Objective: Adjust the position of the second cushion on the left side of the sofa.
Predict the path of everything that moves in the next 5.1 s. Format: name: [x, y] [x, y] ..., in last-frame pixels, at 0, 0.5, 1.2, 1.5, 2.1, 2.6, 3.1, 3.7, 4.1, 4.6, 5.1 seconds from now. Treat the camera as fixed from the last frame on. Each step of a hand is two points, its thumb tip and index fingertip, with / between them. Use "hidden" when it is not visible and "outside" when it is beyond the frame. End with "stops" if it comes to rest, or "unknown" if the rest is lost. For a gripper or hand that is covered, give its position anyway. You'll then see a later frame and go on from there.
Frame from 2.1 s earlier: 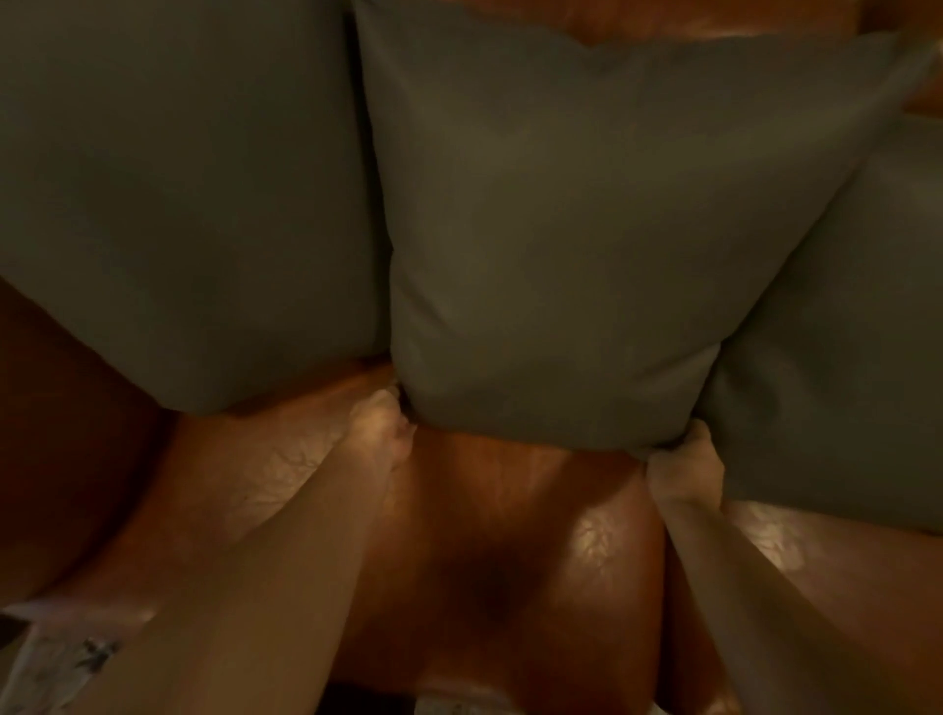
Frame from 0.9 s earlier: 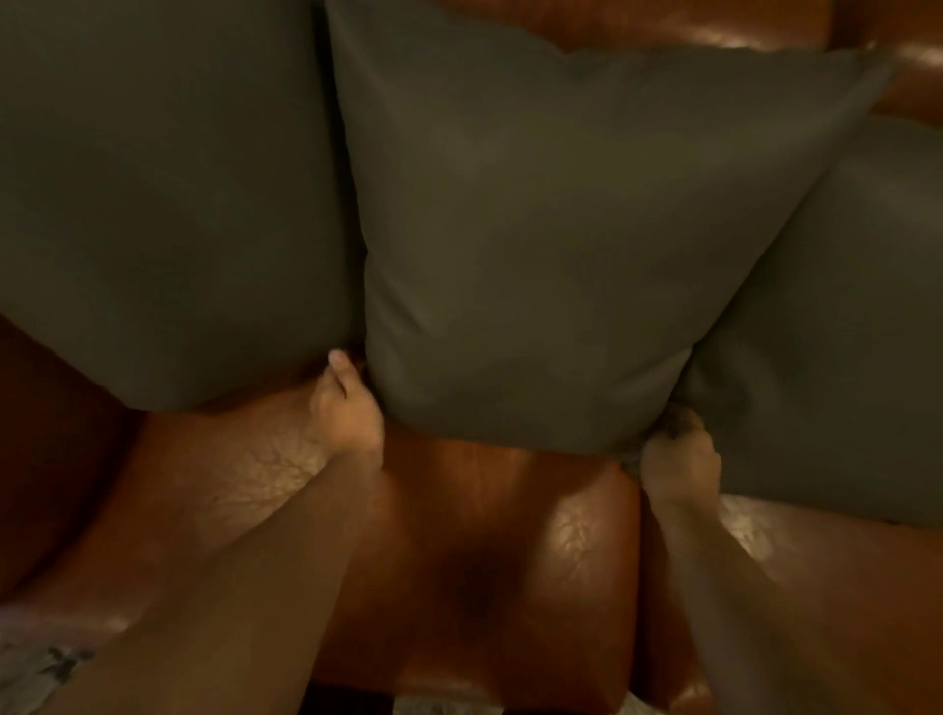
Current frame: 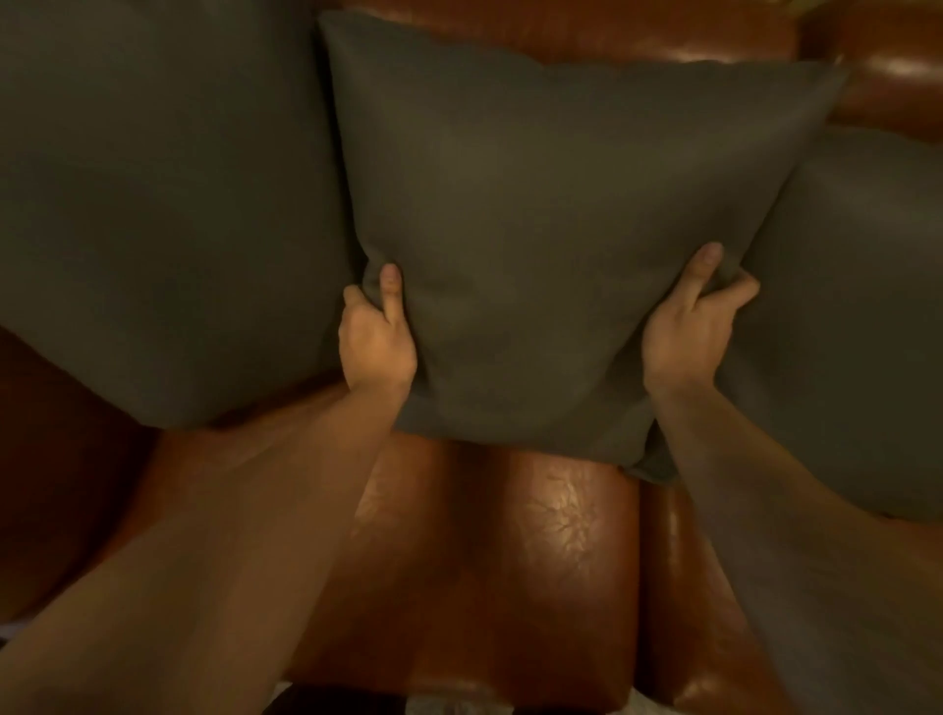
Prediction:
gray-green square cushion: [542, 254] [552, 238] [555, 240] [549, 244] [546, 252] [543, 260] [539, 247] [536, 251] [539, 254] [561, 261] [561, 261]
left hand: [383, 269]/[378, 296] [383, 161]/[360, 182] [438, 57]/outside [551, 181]/[548, 103] [543, 213]/[528, 130] [445, 257]/[408, 187] [432, 341]/[415, 281] [421, 362]/[368, 308] [414, 372]/[363, 324] [369, 417]/[361, 418] outside
right hand: [714, 249]/[716, 267] [773, 146]/[774, 175] [786, 96]/[848, 59] [588, 165]/[601, 85] [572, 213]/[609, 134] [669, 264]/[734, 216] [654, 351]/[720, 314] [582, 381]/[646, 336] [590, 392]/[654, 343] [469, 415]/[495, 422] outside/[154, 322]

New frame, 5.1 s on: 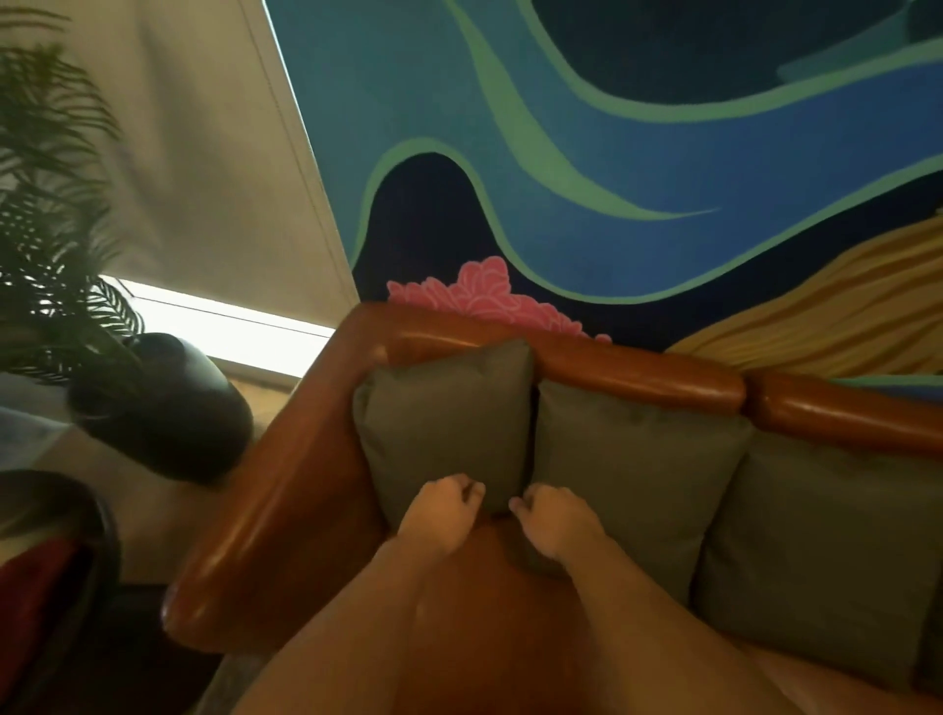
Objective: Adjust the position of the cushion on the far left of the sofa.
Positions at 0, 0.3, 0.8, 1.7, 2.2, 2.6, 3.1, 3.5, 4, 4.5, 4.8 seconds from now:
gray-green square cushion: [446, 427] [446, 427] [446, 427] [459, 432] [464, 434] [459, 430] [459, 431] [457, 430] [456, 428] [470, 430] [469, 417]
left hand: [478, 482]/[471, 486] [422, 466]/[417, 474] [390, 474]/[391, 475] [423, 419]/[399, 384] [433, 411]/[408, 379] [413, 402]/[384, 363] [382, 385]/[363, 367] [348, 367]/[340, 368] [336, 368]/[335, 370] [386, 509]/[377, 502] [392, 503]/[385, 507]
right hand: [514, 496]/[525, 502] [471, 468]/[486, 481] [463, 449]/[480, 458] [437, 397]/[447, 360] [434, 402]/[448, 361] [461, 372]/[478, 337] [477, 362]/[489, 337] [513, 331]/[523, 332] [523, 332]/[528, 330] [525, 468]/[534, 470] [530, 467]/[534, 468]

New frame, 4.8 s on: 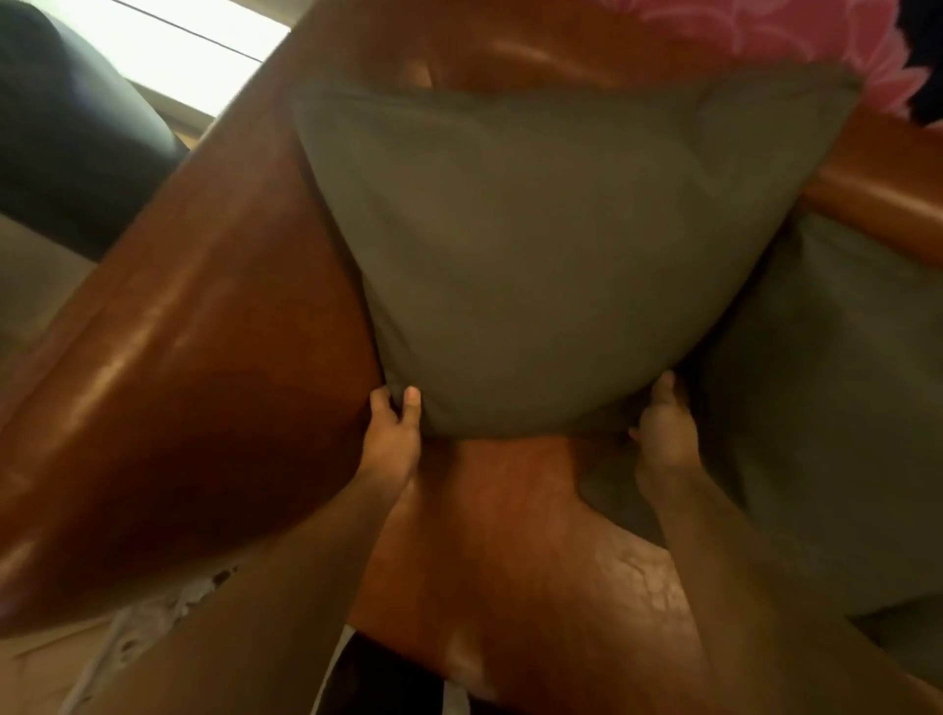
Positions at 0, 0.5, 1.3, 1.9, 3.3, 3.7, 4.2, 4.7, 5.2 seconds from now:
gray-green square cushion: [548, 258] [537, 254] [536, 257] [544, 243] [541, 227] [537, 237] [541, 240] [547, 221] [514, 223]
left hand: [410, 388]/[398, 386] [392, 380]/[389, 396] [385, 435]/[398, 422] [371, 425]/[378, 409] [354, 422]/[383, 406] [336, 398]/[344, 424] [393, 281]/[365, 296] [398, 161]/[350, 182] [322, 86]/[273, 119]
right hand: [668, 375]/[662, 372] [659, 364]/[659, 375] [690, 404]/[652, 402] [716, 397]/[693, 377] [725, 426]/[702, 412] [732, 384]/[698, 404] [740, 288]/[701, 318] [767, 112]/[752, 160] outside/[760, 63]

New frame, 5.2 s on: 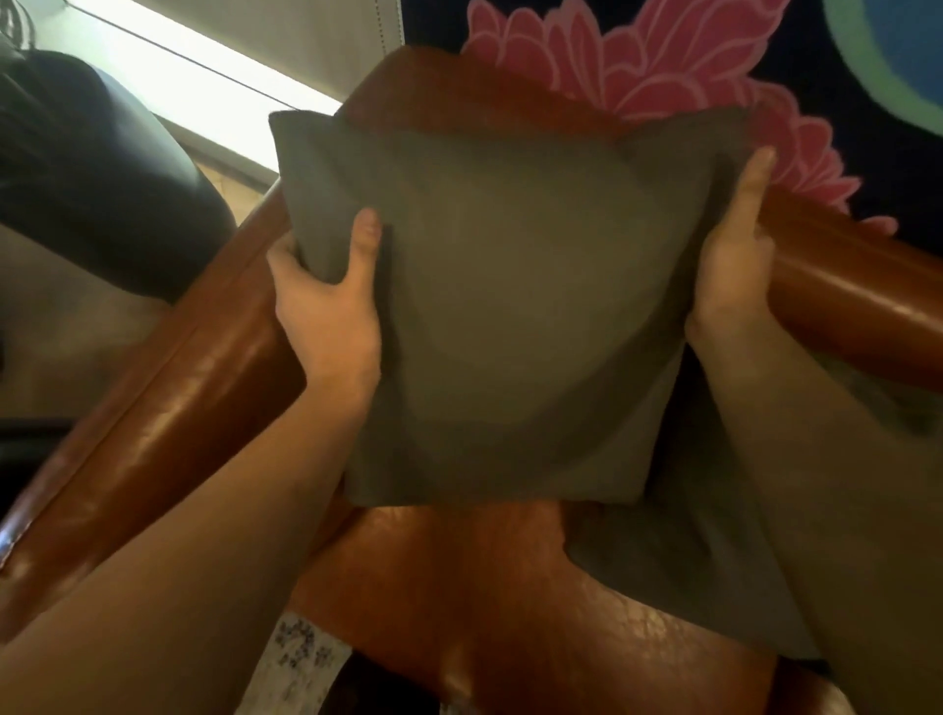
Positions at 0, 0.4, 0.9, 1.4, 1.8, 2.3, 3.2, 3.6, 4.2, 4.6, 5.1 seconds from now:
gray-green square cushion: [516, 310] [516, 330] [531, 330] [533, 327] [528, 329] [523, 335] [532, 333] [524, 316] [540, 330] [473, 290] [481, 257]
left hand: [369, 208]/[321, 215] [363, 230]/[336, 247] [373, 201]/[307, 181] [462, 234]/[426, 181] [468, 229]/[446, 188] [495, 234]/[477, 194] [438, 234]/[412, 197] [325, 239]/[329, 208] [408, 310]/[368, 269] [416, 405]/[304, 249] outside/[1, 467]
right hand: [767, 140]/[714, 191] [749, 170]/[699, 205] [757, 177]/[786, 184] [633, 223]/[651, 170] [588, 222]/[597, 183] [530, 226]/[538, 185] [637, 242]/[655, 194] [367, 209]/[408, 198] [357, 211]/[362, 179] outside unknown

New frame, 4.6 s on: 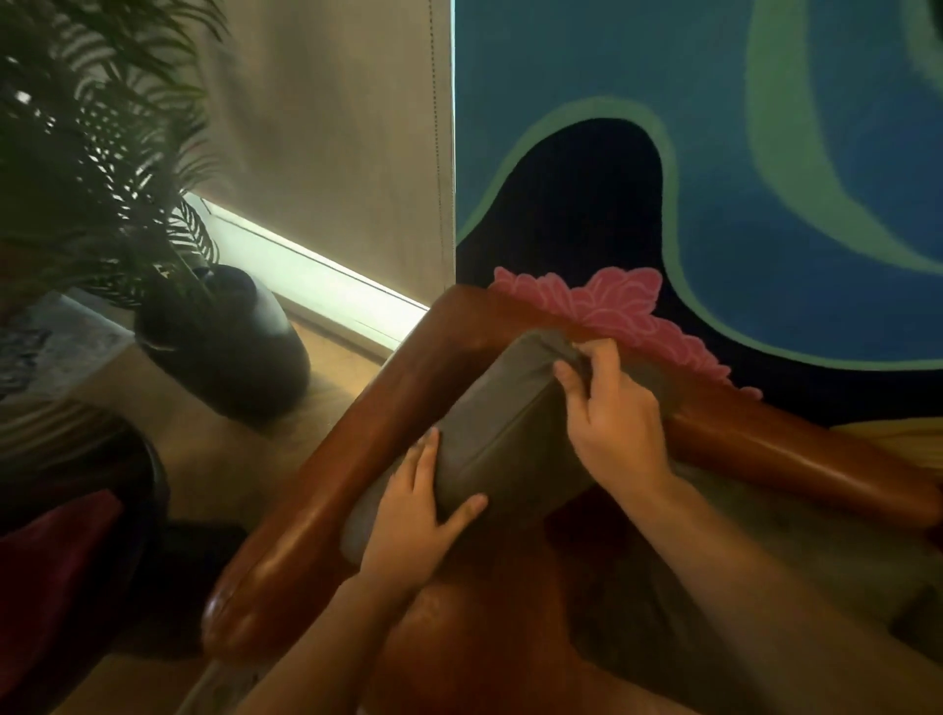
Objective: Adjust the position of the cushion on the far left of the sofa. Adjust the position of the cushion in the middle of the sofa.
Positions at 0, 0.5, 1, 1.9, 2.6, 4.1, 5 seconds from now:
gray-green square cushion: [788, 553] [788, 553] [788, 553] [788, 553] [788, 553] [779, 586] [765, 550]
gray-green square cushion: [508, 450] [511, 446] [488, 538] [490, 522] [476, 520] stops
left hand: [484, 495]/[433, 426] [268, 513]/[304, 521] [277, 535]/[285, 548] [357, 563]/[358, 573] [536, 571]/[534, 557] [632, 487]/[643, 490] [678, 521]/[651, 485]
right hand: [564, 364]/[571, 353] [690, 284]/[682, 295] [647, 377]/[646, 390] [607, 417]/[605, 420] [714, 545]/[716, 546] [665, 476]/[658, 475] outside

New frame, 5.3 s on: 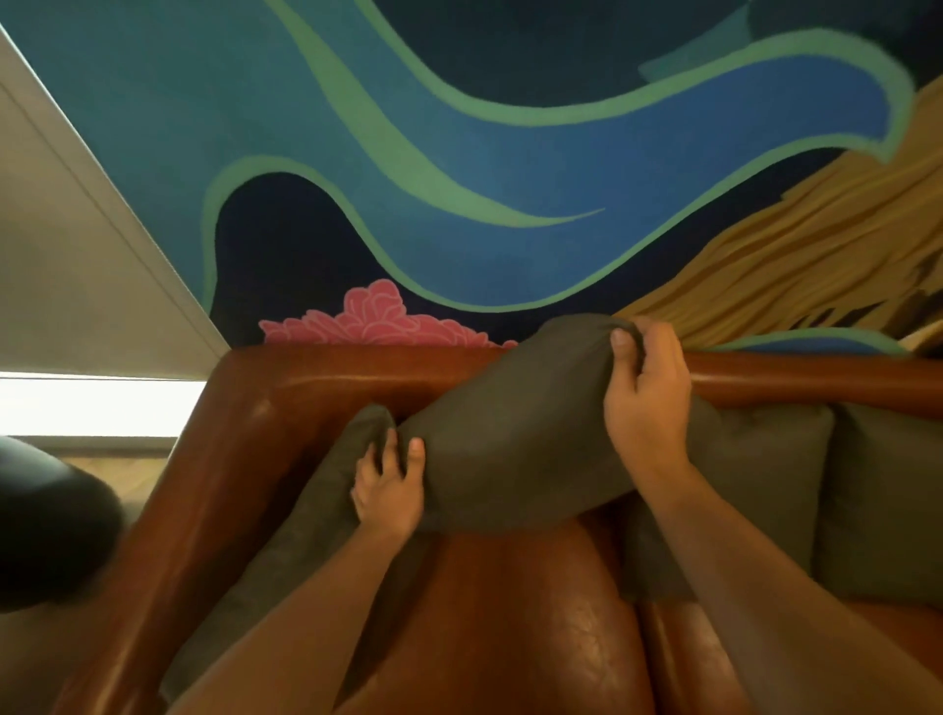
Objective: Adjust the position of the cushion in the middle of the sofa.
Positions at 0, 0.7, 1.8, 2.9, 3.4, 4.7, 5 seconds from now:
gray-green square cushion: [523, 435] [554, 478] [540, 494] [532, 491] stops
left hand: [411, 443]/[389, 431] [372, 474]/[369, 475] [418, 488]/[404, 489] [636, 499]/[626, 511] [677, 511]/[665, 524] [665, 458]/[666, 461] [663, 480]/[667, 481]
right hand: [620, 336]/[615, 331] [714, 364]/[704, 360] [646, 431]/[644, 426] [727, 463]/[724, 468] [778, 495]/[768, 491] [676, 425]/[669, 403] [674, 440]/[675, 415]

